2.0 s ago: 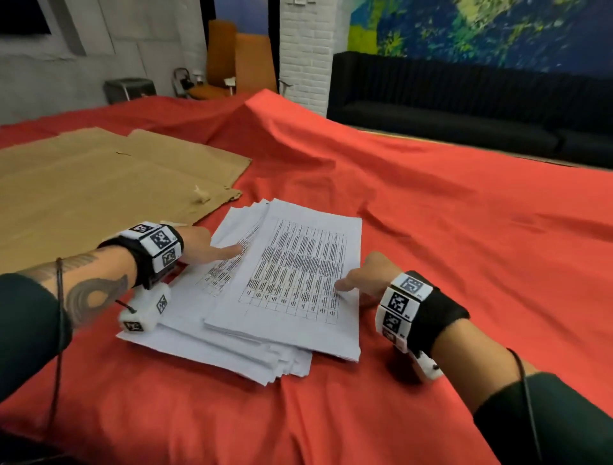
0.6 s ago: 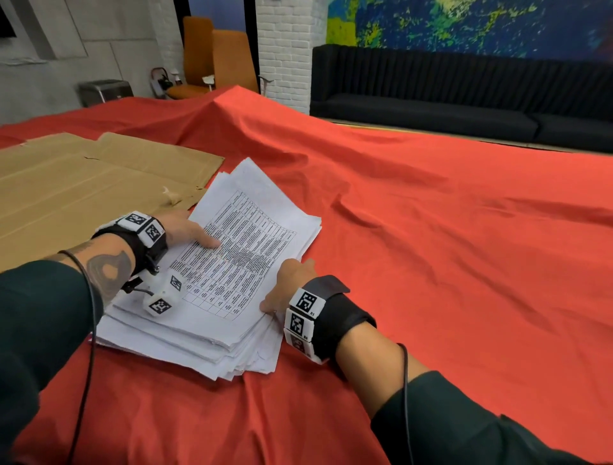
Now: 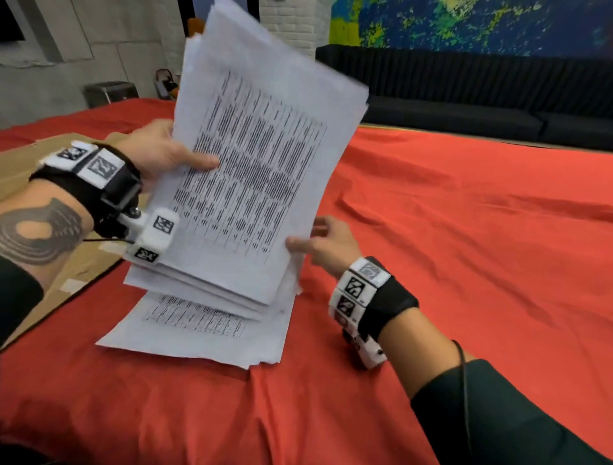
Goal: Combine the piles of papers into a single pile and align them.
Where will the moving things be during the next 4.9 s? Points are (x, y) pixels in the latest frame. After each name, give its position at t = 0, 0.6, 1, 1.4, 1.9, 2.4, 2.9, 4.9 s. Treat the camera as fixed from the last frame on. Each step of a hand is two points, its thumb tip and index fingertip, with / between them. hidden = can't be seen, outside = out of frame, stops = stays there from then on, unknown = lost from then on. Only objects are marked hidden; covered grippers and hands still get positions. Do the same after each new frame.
stack of printed papers: (254, 163) (324, 249) (329, 270) (362, 249) (401, 246) (391, 248) (393, 251) (428, 271)
thinner stack of printed papers: (201, 321) (216, 285) (226, 287) (236, 287) (257, 287) (251, 285) (247, 279) hidden
left hand: (221, 166)/(223, 150) (238, 255)/(205, 246) (245, 263)/(214, 250) (257, 254)/(225, 235) (262, 252)/(232, 236) (261, 256)/(229, 244) (249, 249)/(230, 243) (391, 204)/(366, 234)
right hand: (288, 245)/(300, 232) (354, 242)/(361, 233) (362, 270)/(368, 255) (398, 259)/(398, 240) (442, 264)/(436, 242) (429, 264)/(424, 240) (432, 265)/(430, 241) (476, 274)/(480, 271)

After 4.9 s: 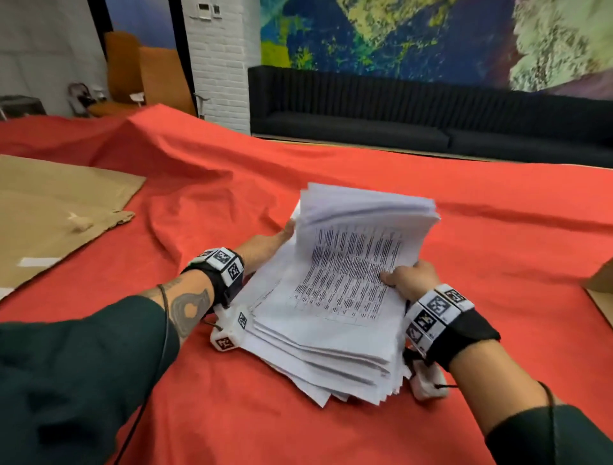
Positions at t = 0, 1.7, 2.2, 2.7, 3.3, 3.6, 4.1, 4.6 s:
stack of printed papers: (343, 278) (406, 168) (407, 189) (457, 167) (400, 242) (395, 262) (391, 263) (393, 271)
left hand: (299, 219)/(287, 248) (355, 160)/(361, 146) (389, 167)/(368, 163) (348, 206)/(338, 181) (309, 229)/(291, 227) (309, 239)/(299, 205) (369, 208)/(366, 150) (362, 252)/(355, 222)
right hand: (383, 276)/(388, 273) (489, 128)/(500, 110) (430, 213)/(441, 197) (470, 197)/(451, 195) (478, 261)/(488, 231) (494, 270)/(503, 229) (500, 275)/(507, 243) (450, 257)/(443, 218)

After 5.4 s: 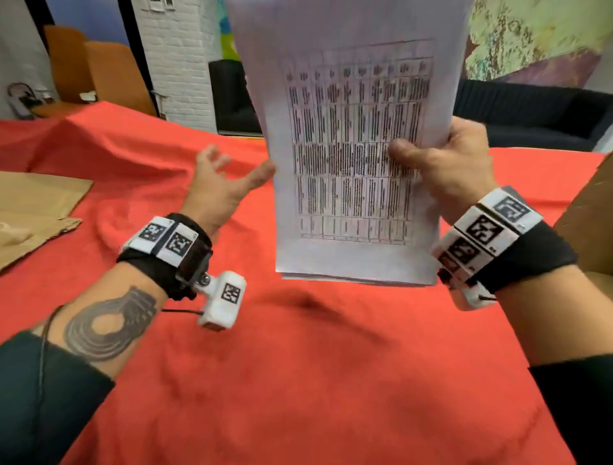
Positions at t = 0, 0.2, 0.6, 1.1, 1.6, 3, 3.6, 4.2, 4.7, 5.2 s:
stack of printed papers: (352, 149) (351, 154) (353, 169) (393, 125) (359, 192) (336, 248) (333, 247) (334, 248) (330, 230) (352, 173)
left hand: (277, 163)/(226, 150) (314, 137)/(298, 128) (307, 169)/(300, 156) (316, 200)/(321, 191) (280, 195)/(264, 187) (270, 215)/(257, 210) (252, 172)/(245, 201) (262, 174)/(253, 190) (293, 204)/(285, 186) (313, 177)/(302, 172)
right hand: (391, 146)/(395, 129) (394, 156)/(399, 136) (391, 180)/(402, 160) (419, 170)/(439, 154) (452, 217)/(463, 185) (416, 249)/(412, 223) (411, 233)/(433, 187) (409, 234)/(414, 191) (353, 212)/(349, 192) (377, 176)/(387, 155)

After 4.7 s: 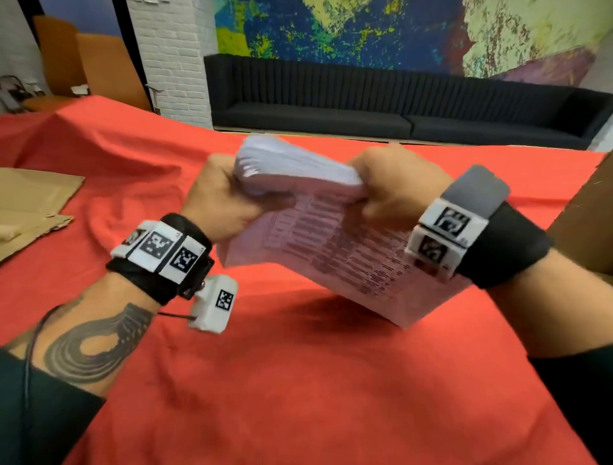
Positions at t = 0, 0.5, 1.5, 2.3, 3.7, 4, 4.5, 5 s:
stack of printed papers: (330, 230) (353, 171) (328, 206) (332, 227) (336, 258) (336, 252) (338, 260) (332, 273)
left hand: (293, 203)/(285, 185) (313, 175)/(301, 170) (305, 216)/(287, 217) (267, 218)/(260, 191) (266, 234)/(261, 214) (272, 233)/(264, 204) (270, 234)/(265, 207) (265, 249)/(259, 212)
right hand: (354, 212)/(350, 191) (379, 174)/(389, 153) (357, 200)/(367, 190) (406, 229)/(418, 188) (415, 246)/(408, 218) (404, 248)/(402, 220) (415, 246)/(411, 219) (414, 267)/(406, 244)

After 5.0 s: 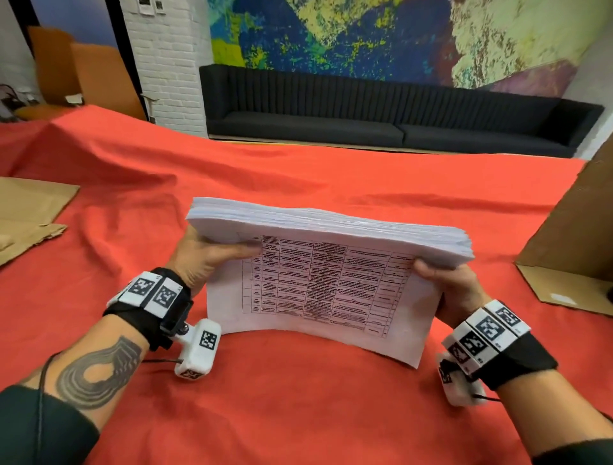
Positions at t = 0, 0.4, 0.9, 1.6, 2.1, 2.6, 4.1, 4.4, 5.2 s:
stack of printed papers: (326, 278) (325, 231) (355, 183) (345, 216) (344, 227) (345, 222) (367, 204) (381, 180) (362, 253)
left hand: (260, 255)/(254, 219) (308, 179)/(280, 172) (325, 163)/(307, 146) (323, 213)/(308, 203) (317, 166)/(308, 162) (302, 86)/(276, 132) (333, 169)/(297, 147) (293, 218)/(287, 201) (312, 229)/(295, 236)
right hand: (405, 272)/(397, 249) (388, 210)/(399, 188) (397, 171)/(403, 156) (383, 203)/(394, 186) (377, 211)/(388, 192) (393, 152)/(409, 93) (426, 143)/(420, 139) (475, 188)/(477, 184) (427, 273)/(432, 253)

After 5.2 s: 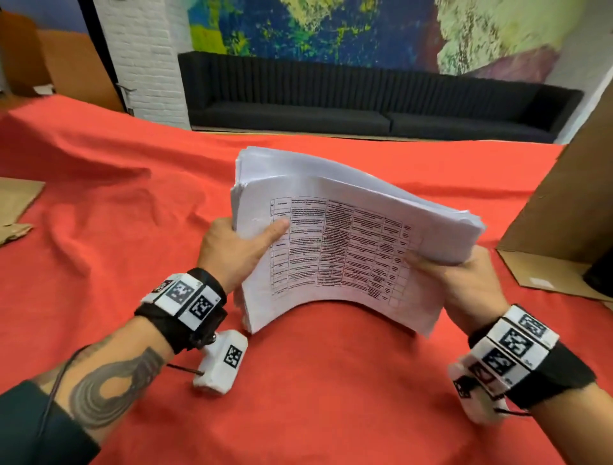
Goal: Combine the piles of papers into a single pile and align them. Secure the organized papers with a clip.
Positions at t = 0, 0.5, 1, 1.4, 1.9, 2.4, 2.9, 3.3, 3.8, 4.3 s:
stack of printed papers: (340, 244) (344, 257) (341, 255) (340, 253) (315, 306) (312, 312) (311, 315) (337, 332) stops
black binder clip: hidden hidden hidden hidden hidden hidden hidden hidden (587, 426) (448, 290)
left hand: (288, 222)/(272, 229) (266, 178)/(271, 183) (263, 161)/(274, 189) (288, 232)/(276, 216) (257, 280)/(259, 288) (253, 313)/(260, 314) (260, 320)/(226, 250) (411, 314)/(372, 256) (409, 354)/(413, 265) (454, 299)/(452, 310)
right hand: (406, 263)/(412, 242) (431, 252)/(450, 198) (417, 242)/(412, 178) (418, 213)/(420, 200) (390, 294)/(403, 309) (381, 315)/(389, 314) (404, 342)/(389, 333) (434, 357)/(442, 350) (594, 430)/(590, 417) (455, 296)/(454, 296)

